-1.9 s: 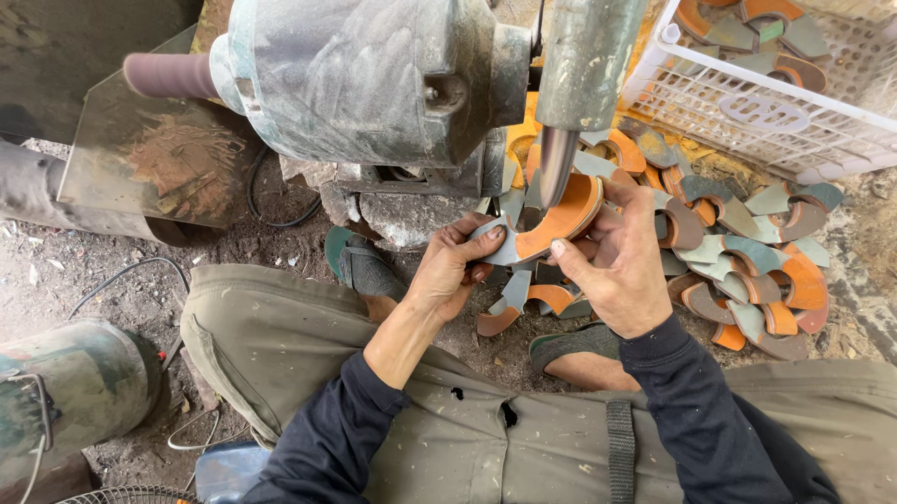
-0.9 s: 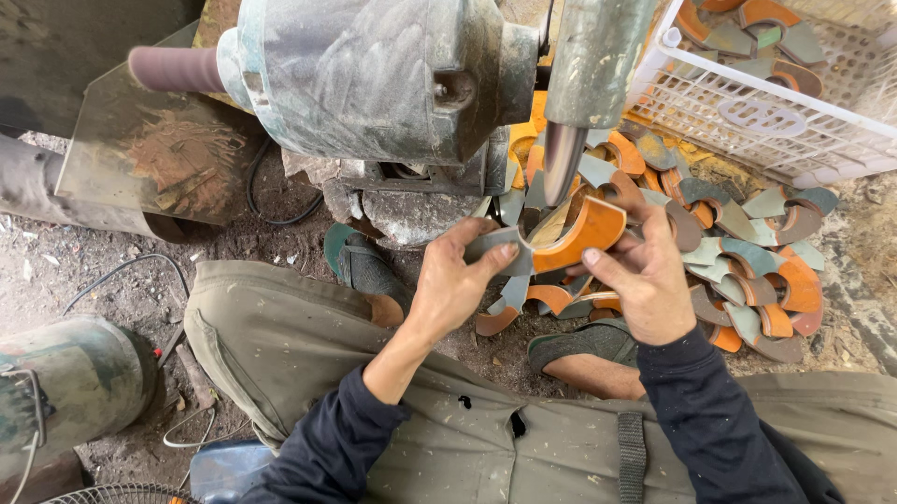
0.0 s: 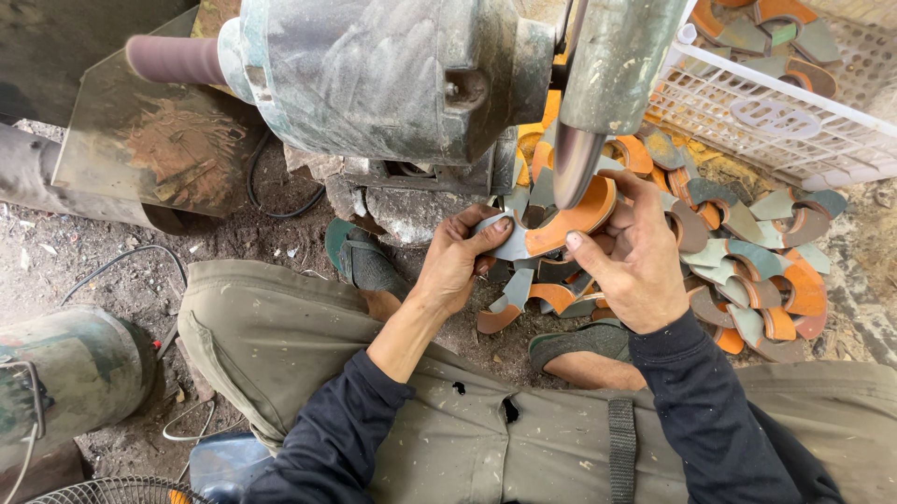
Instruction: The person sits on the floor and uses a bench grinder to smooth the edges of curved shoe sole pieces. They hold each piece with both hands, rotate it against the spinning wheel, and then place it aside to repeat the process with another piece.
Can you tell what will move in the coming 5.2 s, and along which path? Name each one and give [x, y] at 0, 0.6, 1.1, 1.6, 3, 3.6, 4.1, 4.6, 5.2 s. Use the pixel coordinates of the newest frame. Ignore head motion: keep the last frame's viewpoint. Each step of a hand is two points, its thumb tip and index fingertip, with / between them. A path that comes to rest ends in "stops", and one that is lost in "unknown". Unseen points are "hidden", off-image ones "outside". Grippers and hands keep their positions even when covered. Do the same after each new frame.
curved orange sole piece with grey tip: [561, 228] [559, 253] [607, 243] hidden [723, 93] stops
curved brown sole piece with grey tip: [505, 311] [505, 311] [505, 311] [512, 312] [619, 249] [617, 225] [624, 207] [615, 254] [618, 256]
left hand: [506, 222]/[509, 223] [504, 248]/[502, 235] [504, 237]/[501, 230] [526, 296]/[525, 281] [622, 310]/[629, 302] [649, 286]/[658, 284] [654, 267]/[661, 266] [642, 309]/[651, 308] [620, 318]/[611, 298]
right hand: [576, 238]/[601, 177] [580, 265]/[603, 210] [645, 232]/[645, 200] [861, 177]/[896, 146] [634, 233]/[619, 207] [606, 193]/[594, 177] [610, 172]/[596, 157] [607, 221]/[587, 206] [644, 222]/[618, 207]

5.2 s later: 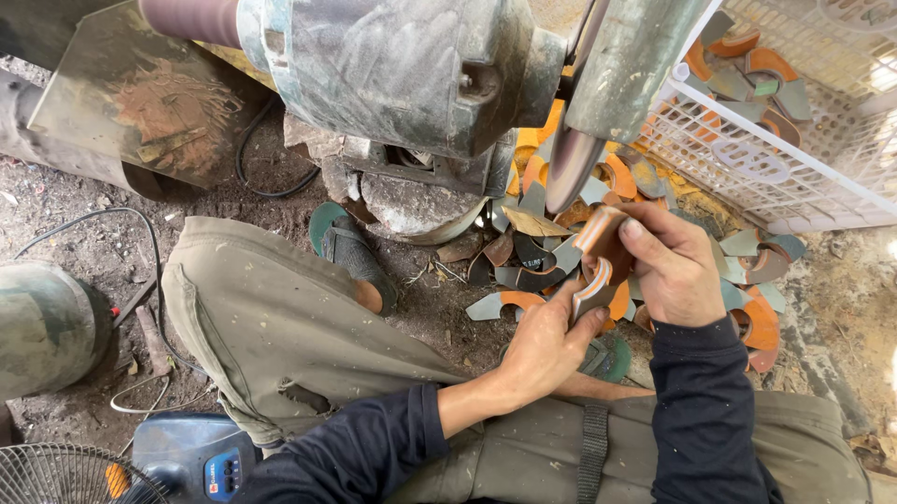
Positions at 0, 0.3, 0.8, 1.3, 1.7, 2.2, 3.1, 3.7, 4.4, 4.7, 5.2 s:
curved brown sole piece with grey tip: [605, 255] [594, 234] [592, 224] [590, 221] [594, 225] [593, 234] [580, 234] [575, 225] [574, 213] [574, 209] [575, 204]
left hand: [601, 315]/[594, 296] [600, 278]/[573, 239] [628, 256]/[601, 221] [643, 280]/[630, 237] [645, 280]/[637, 236] [641, 286]/[621, 281] [606, 296]/[598, 284] [589, 282]/[591, 267] [588, 260]/[585, 263] [593, 252]/[604, 258] [590, 246]/[591, 257]
right hand: [634, 223]/[610, 209] [629, 213]/[619, 200] [606, 218]/[600, 176] [604, 219]/[596, 178] [609, 205]/[598, 176] [606, 207]/[601, 174] [601, 208]/[602, 174] [598, 196]/[605, 165] [603, 174]/[609, 152] [603, 168]/[610, 150] [607, 161]/[614, 145]

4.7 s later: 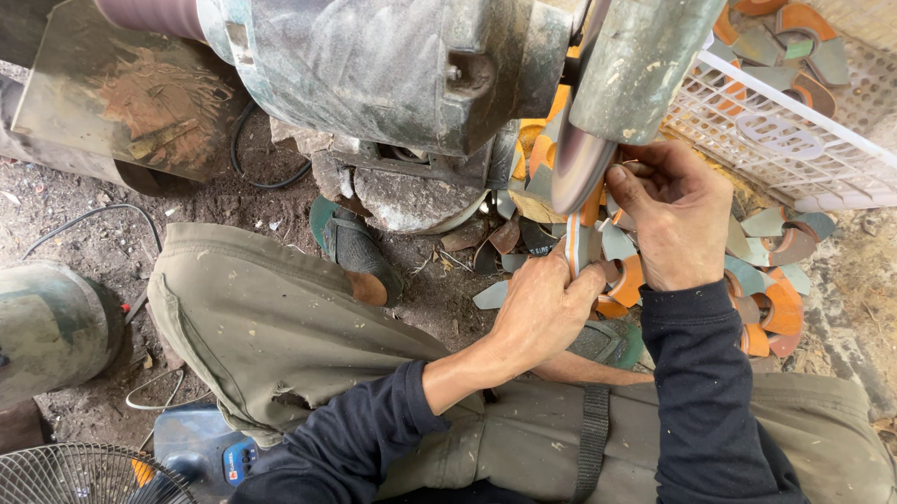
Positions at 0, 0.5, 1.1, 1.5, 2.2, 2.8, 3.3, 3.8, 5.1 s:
curved brown sole piece with grey tip: [580, 218] [582, 214] [598, 223] [584, 267] [619, 235] [608, 207] [611, 185] [622, 173] [593, 197]
left hand: [601, 269]/[613, 271] [598, 262]/[599, 270] [545, 273]/[533, 249] [502, 276]/[508, 239] [592, 295]/[594, 273] [601, 242]/[594, 243] [586, 225]/[587, 227] [591, 223]/[604, 227] [592, 237]/[618, 234]
right hand: [612, 173]/[621, 152] [617, 165]/[626, 146] [642, 192]/[654, 153] [610, 290]/[589, 236] [660, 227]/[638, 217] [664, 186]/[639, 184] [658, 173]/[630, 173] [663, 162]/[641, 169] [614, 161]/[625, 167]

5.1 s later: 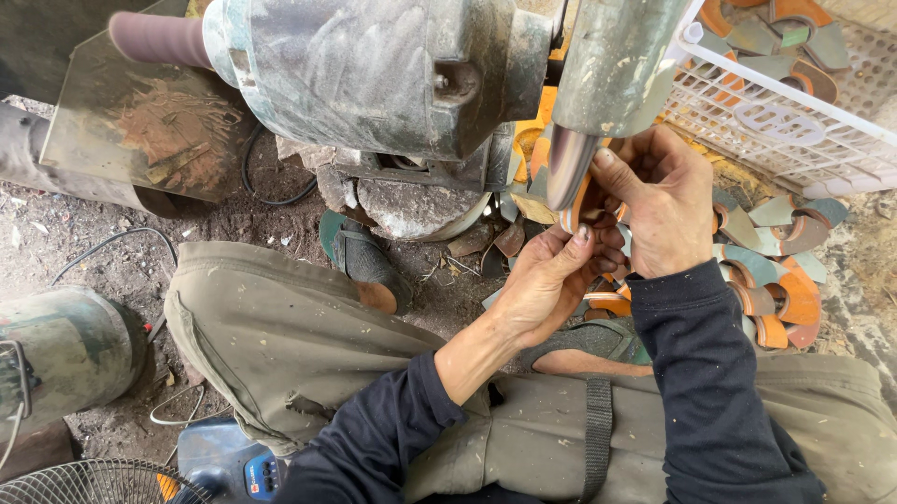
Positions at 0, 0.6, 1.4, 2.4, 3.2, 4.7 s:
curved brown sole piece with grey tip: [582, 193] [581, 212] [581, 226] [618, 255] [624, 249] [603, 226]
left hand: [583, 232]/[609, 228] [591, 246]/[618, 241] [595, 273]/[617, 266] [568, 285]/[571, 254] [614, 325]/[592, 317] [627, 285]/[640, 287]
right hand: [598, 157]/[610, 163] [590, 175]/[604, 167] [584, 209]/[597, 189] [655, 233]/[604, 264] [644, 218]/[604, 238] [590, 206]/[582, 186]

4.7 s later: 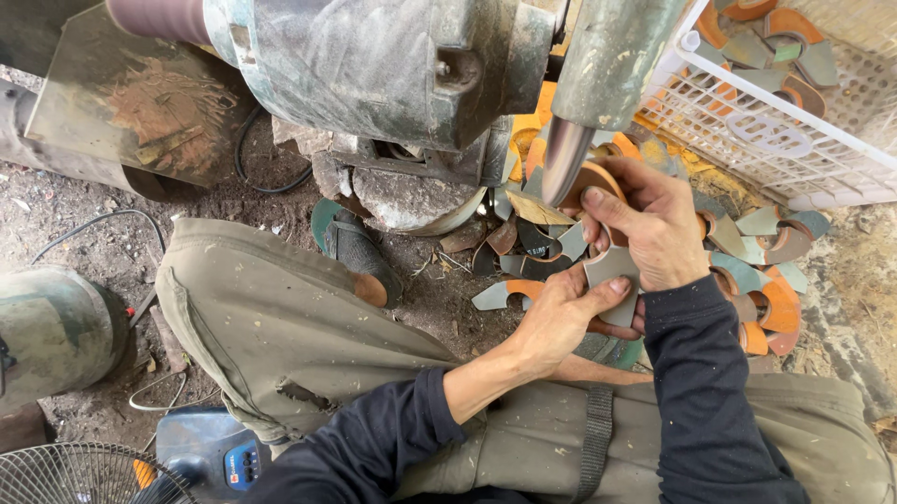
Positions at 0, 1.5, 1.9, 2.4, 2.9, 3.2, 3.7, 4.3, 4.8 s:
curved brown sole piece with grey tip: [603, 217] [572, 202] [570, 202] [570, 199] [566, 199] [566, 201] [558, 204] [555, 210] [563, 220]
left hand: [623, 277]/[636, 279] [531, 236]/[523, 221] [528, 232]/[521, 217] [525, 231]/[516, 222] [520, 232]/[507, 233] [519, 235]/[507, 234] [518, 235]/[503, 235] [513, 239]/[500, 235] [504, 270]/[512, 231]
right hand: [591, 196]/[583, 176] [593, 204]/[643, 137] [588, 202]/[633, 140] [582, 204]/[627, 139] [575, 208]/[613, 147] [573, 210]/[609, 149] [563, 209]/[599, 152] [558, 220]/[586, 171] [563, 245]/[580, 206]

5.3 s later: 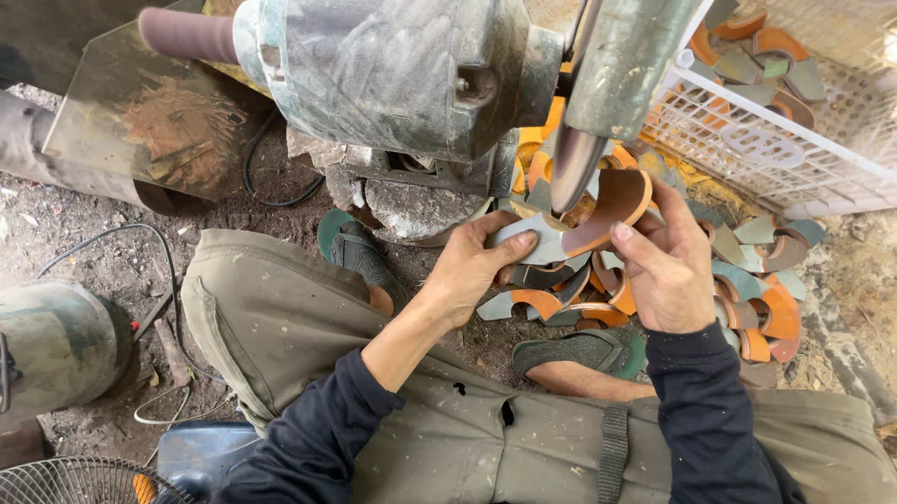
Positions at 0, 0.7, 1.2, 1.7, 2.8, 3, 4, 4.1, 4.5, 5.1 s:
curved brown sole piece with grey tip: [594, 227] [591, 214] [587, 213] [579, 216] [575, 223] [574, 225] [582, 225] [581, 223] [568, 223] [567, 234]
left hand: [533, 237]/[536, 230] [531, 215]/[538, 216] [524, 214]/[528, 222] [518, 213]/[526, 218] [509, 215]/[513, 217] [508, 216]/[514, 219] [514, 216]/[516, 213] [513, 213]/[517, 214] [504, 210]/[510, 213] [503, 223]/[510, 227]
right hand: [620, 230]/[631, 170] [610, 205]/[631, 141] [599, 206]/[624, 146] [593, 214]/[626, 151] [579, 241]/[619, 180] [577, 245]/[617, 185] [592, 240]/[622, 178] [590, 235]/[622, 173] [577, 233]/[611, 172] [568, 253]/[605, 193]

